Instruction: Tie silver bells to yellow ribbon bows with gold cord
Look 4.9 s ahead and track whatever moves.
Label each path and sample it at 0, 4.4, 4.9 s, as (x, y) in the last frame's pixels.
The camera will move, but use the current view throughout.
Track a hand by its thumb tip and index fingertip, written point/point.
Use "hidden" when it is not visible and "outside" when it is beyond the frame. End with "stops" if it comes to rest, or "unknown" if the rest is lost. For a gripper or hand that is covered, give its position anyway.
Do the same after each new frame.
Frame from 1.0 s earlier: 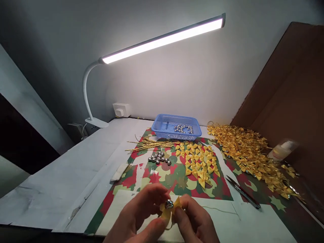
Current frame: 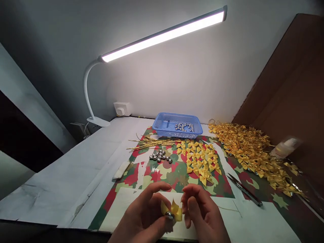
needle with thin thread: (225, 209) (216, 208) (208, 209)
left hand: (175, 214)/(172, 188) (158, 179)/(163, 176) (123, 177)/(123, 168)
right hand: (190, 194)/(180, 193) (241, 197)/(238, 202) (222, 193)/(216, 206)

